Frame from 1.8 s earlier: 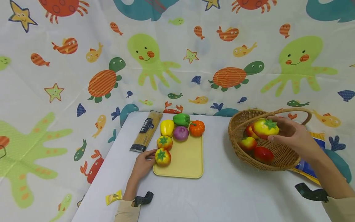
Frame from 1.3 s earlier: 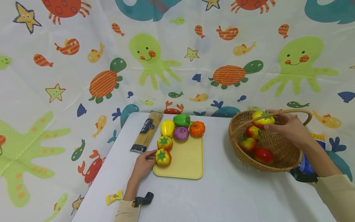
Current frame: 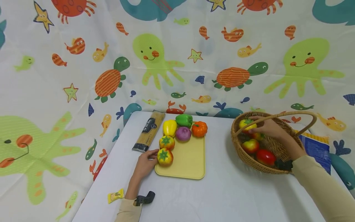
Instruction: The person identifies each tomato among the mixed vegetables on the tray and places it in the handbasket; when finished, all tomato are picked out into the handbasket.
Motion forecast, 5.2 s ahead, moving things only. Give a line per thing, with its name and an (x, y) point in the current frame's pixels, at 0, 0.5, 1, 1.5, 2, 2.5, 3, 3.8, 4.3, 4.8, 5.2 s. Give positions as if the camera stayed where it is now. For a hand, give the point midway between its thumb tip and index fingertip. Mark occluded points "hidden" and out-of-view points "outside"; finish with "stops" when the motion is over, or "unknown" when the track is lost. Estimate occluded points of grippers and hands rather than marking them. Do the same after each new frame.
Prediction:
yellow-red tomato with green stem: (247, 126) (245, 134) (245, 131) stops
yellow-red tomato with green stem: (165, 157) (165, 157) (165, 157) (165, 157) (165, 157) (165, 157) (165, 157) (167, 156) (167, 156) (167, 157) (174, 154)
right hand: (247, 125) (246, 125) (247, 123) (257, 118) (264, 134) (219, 144) (179, 148) (163, 156) (162, 157) (163, 157) (169, 154)

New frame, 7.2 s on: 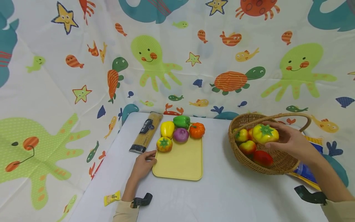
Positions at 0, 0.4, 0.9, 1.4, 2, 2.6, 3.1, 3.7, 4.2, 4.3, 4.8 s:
yellow-red tomato with green stem: (265, 134) (268, 128) (260, 120) (253, 123) (250, 123) stops
right hand: (264, 134) (267, 127) (258, 120) (251, 122) (247, 121) (248, 120) (258, 120) (242, 140) (188, 145) (180, 145) (165, 143)

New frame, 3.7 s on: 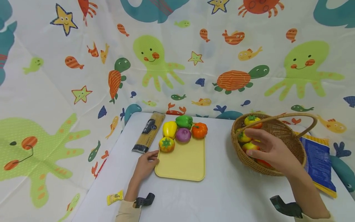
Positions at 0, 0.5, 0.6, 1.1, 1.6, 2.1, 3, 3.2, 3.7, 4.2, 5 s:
yellow-red tomato with green stem: (166, 145) (166, 145) (166, 145) (167, 145) (167, 144) (166, 145) (168, 147) (172, 145) (192, 138) (222, 132) (271, 137)
right hand: (245, 141) (189, 146) (182, 146) (167, 143) (163, 144) (162, 145) (164, 146) (168, 144) (188, 137) (221, 132) (270, 137)

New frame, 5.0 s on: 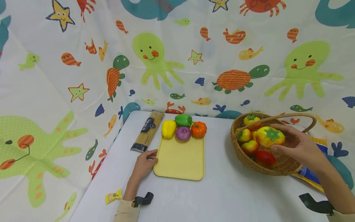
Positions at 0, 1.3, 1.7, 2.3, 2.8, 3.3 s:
yellow-red tomato with green stem: (270, 137) (272, 121) (272, 123) (269, 128) stops
right hand: (270, 137) (270, 119) (270, 122) (266, 128) (267, 128) (268, 124)

